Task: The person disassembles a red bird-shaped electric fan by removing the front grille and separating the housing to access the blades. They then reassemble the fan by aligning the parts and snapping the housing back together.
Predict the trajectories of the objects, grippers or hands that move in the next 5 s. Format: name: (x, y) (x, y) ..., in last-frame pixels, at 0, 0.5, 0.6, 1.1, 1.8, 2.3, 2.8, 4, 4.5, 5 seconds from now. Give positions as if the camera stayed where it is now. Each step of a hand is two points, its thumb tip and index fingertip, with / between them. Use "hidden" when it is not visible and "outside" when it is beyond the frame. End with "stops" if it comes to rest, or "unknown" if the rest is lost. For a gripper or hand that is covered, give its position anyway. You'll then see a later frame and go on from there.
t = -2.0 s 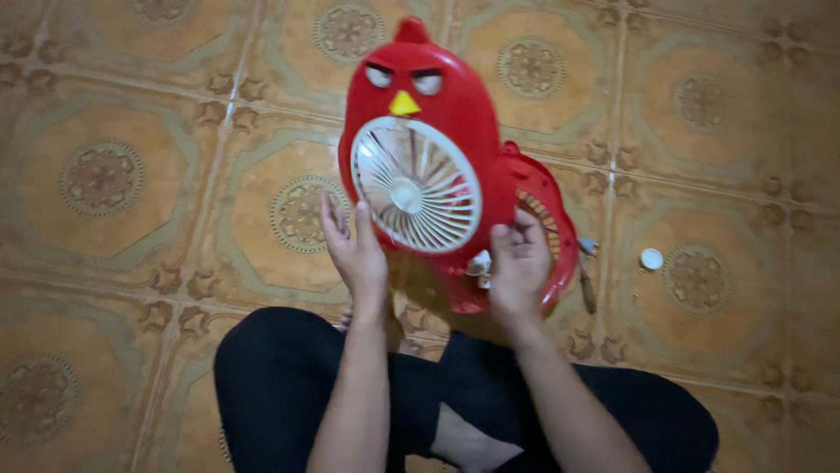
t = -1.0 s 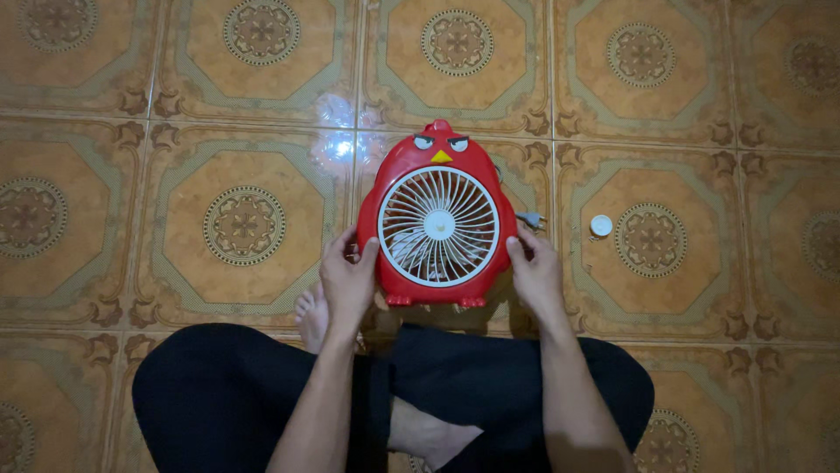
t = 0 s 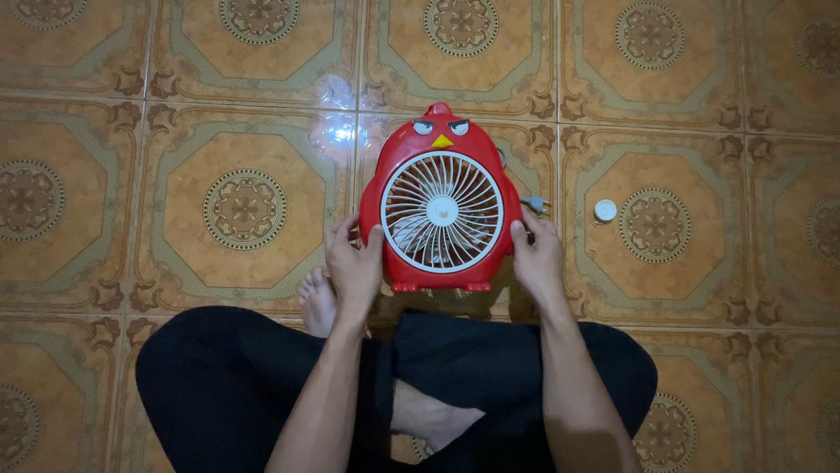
red bird-face fan front cover with white grille: (441, 202) (440, 197) (439, 198) (436, 197) (437, 214) (436, 225) (432, 201) (425, 196) (416, 175) (391, 171)
left hand: (376, 227)/(359, 215) (384, 224)/(357, 208) (387, 223)/(353, 206) (381, 217)/(354, 202) (396, 140)/(387, 140) (399, 138)/(396, 148) (399, 186)/(362, 163) (377, 200)/(348, 185) (380, 194)/(350, 181) (394, 203)/(375, 184)
right hand: (515, 223)/(521, 205) (513, 218)/(522, 200) (508, 216)/(519, 189) (487, 217)/(517, 193) (481, 149)/(489, 145) (467, 143)/(473, 146) (469, 200)/(492, 164) (493, 201)/(493, 200) (465, 195)/(484, 174) (432, 212)/(461, 181)

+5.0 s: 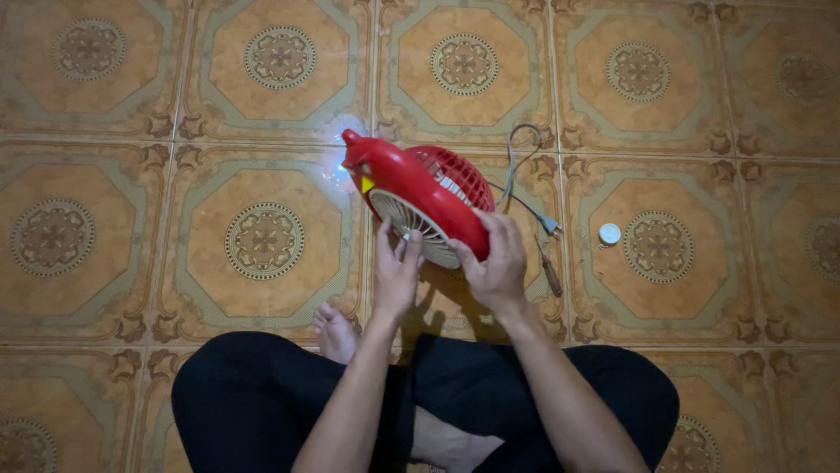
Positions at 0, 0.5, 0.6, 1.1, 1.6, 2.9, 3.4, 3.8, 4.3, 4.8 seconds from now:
red bird-face fan front cover with white grille: (409, 204) (388, 239) (390, 246) hidden hidden hidden hidden hidden hidden hidden
red fan body with rear cage and cord: (444, 184) (406, 202) (405, 201) (411, 200) (403, 204) (415, 207) stops
small screwdriver with brown handle: (549, 269) (549, 269) (549, 269) (549, 269) (549, 269) (549, 269) (549, 269) (540, 259) (528, 245) (456, 262)
left hand: (413, 234)/(392, 217) (400, 238)/(401, 232) (399, 244)/(402, 240) (409, 257)/(399, 251) (504, 283)/(500, 280) (414, 269)/(414, 271) (419, 263)/(420, 265) (423, 262)/(417, 261) (434, 266)/(419, 258) (416, 263)/(415, 263)
right hand: (450, 241)/(478, 211) (445, 270)/(441, 245) (442, 265)/(434, 247) (442, 269)/(444, 250) (566, 240)/(569, 234) (441, 262)/(441, 259) (435, 262)/(439, 259) (517, 246)/(520, 231) (520, 234)/(518, 221) (461, 266)/(448, 254)

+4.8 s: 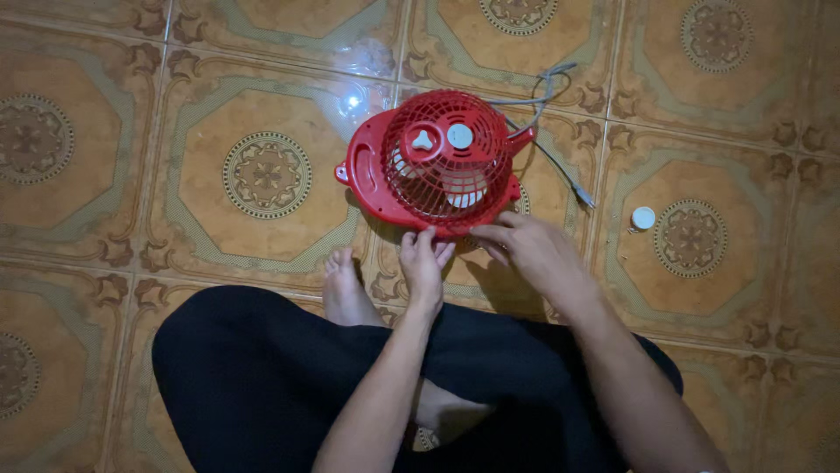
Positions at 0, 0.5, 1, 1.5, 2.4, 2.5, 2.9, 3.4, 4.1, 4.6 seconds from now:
small screwdriver with brown handle: (483, 242) (450, 222) (452, 221) (452, 218) (452, 213) (452, 212) (452, 213) (447, 211) hidden hidden
right hand: (486, 246)/(473, 230) (460, 243)/(459, 235) (470, 237)/(471, 227) (460, 221)/(469, 212) (466, 223)/(476, 215) (456, 226)/(454, 210) (461, 226)/(460, 212) (465, 233)/(462, 220) (463, 230)/(472, 222) (465, 233)/(472, 229)

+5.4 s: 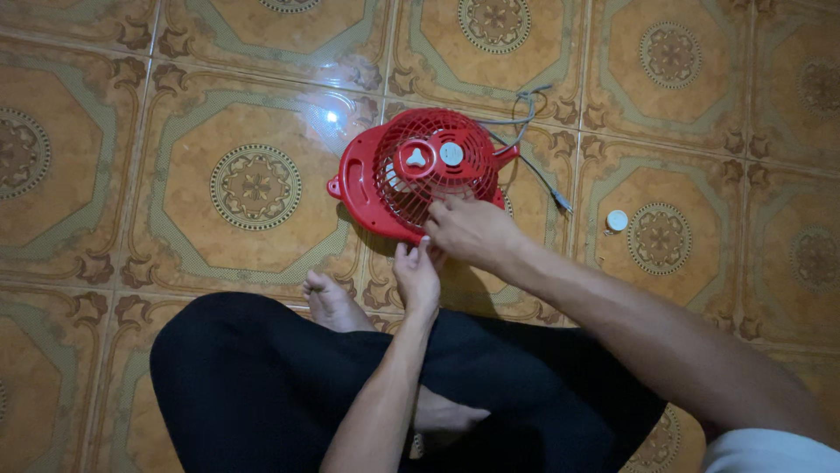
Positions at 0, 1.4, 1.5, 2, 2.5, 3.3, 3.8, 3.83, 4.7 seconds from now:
red fan body with rear cage and cord: (420, 176) (415, 174) (415, 174) (415, 174) (415, 174) (415, 174) (396, 192) (396, 192) (418, 171)
small screwdriver with brown handle: hidden (513, 224) (531, 229) (558, 242) (597, 247) hidden hidden hidden (527, 233)
left hand: (423, 240)/(421, 232) (425, 251)/(417, 250) (463, 258)/(457, 255) (570, 239)/(570, 232) (581, 251)/(583, 245) (490, 235)/(488, 228) (466, 228)/(471, 232) (466, 228)/(471, 231) (433, 239)/(434, 245)
right hand: (444, 238)/(441, 227) (521, 234)/(513, 218) (533, 238)/(530, 222) (563, 244)/(558, 236) (598, 249)/(595, 247) (504, 219)/(502, 216) (486, 217)/(487, 215) (486, 217)/(487, 216) (526, 238)/(524, 228)

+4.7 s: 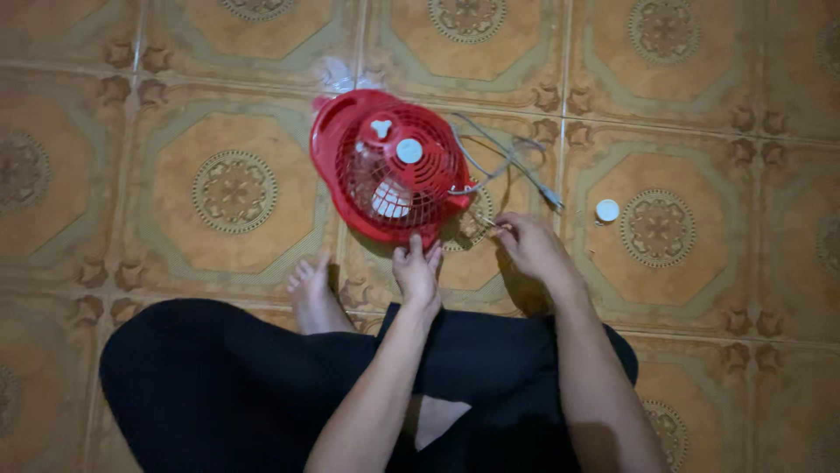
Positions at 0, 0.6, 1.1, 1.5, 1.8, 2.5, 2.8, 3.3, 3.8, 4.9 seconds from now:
small screwdriver with brown handle: (500, 226) (414, 239) (401, 239) hidden hidden hidden hidden hidden hidden hidden
left hand: (413, 235)/(416, 242) (389, 240)/(385, 229) (388, 242)/(382, 230) (390, 244)/(381, 234) (389, 245)/(384, 232) (377, 246)/(383, 238) (381, 245)/(387, 237) (380, 245)/(387, 237) (379, 247)/(386, 240) (389, 244)/(391, 241)
right hand: (499, 231)/(497, 221) (413, 249)/(408, 232) (418, 251)/(404, 233) (387, 247)/(387, 232) (395, 245)/(402, 235) (404, 236)/(408, 224) (405, 235)/(414, 228) (404, 242)/(412, 228) (393, 236)/(398, 226) (403, 250)/(395, 231)

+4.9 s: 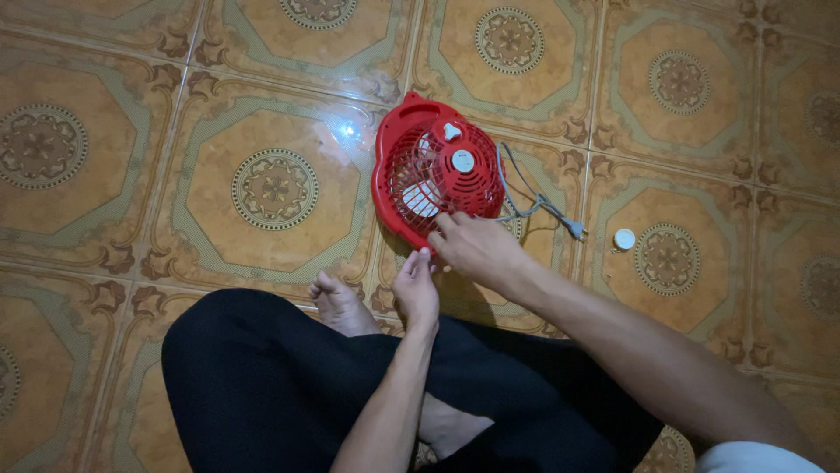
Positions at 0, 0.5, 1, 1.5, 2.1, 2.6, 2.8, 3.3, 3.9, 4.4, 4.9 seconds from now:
red fan body with rear cage and cord: (437, 173) (438, 175) (439, 176) (439, 183) (439, 177) (441, 176) (441, 176) (443, 175) (435, 166) (456, 171) (456, 171)
small screwdriver with brown handle: hidden hidden hidden hidden hidden hidden hidden hidden (493, 225) (622, 255) (624, 270)
left hand: (423, 251)/(421, 249) (422, 252)/(421, 250) (420, 252)/(422, 251) (415, 250)/(429, 258) (418, 249)/(430, 257) (419, 251)/(432, 256) (418, 250)/(431, 256) (420, 257)/(429, 256) (407, 245)/(389, 231) (518, 269)/(500, 249) (612, 280)/(609, 270)
right hand: (451, 257)/(443, 238) (448, 252)/(448, 237) (447, 254)/(446, 238) (450, 250)/(447, 237) (446, 268)/(453, 249) (446, 257)/(454, 256) (445, 256)/(452, 254) (442, 263)/(452, 262) (497, 234)/(497, 225) (606, 262)/(613, 260) (610, 279)/(615, 275)

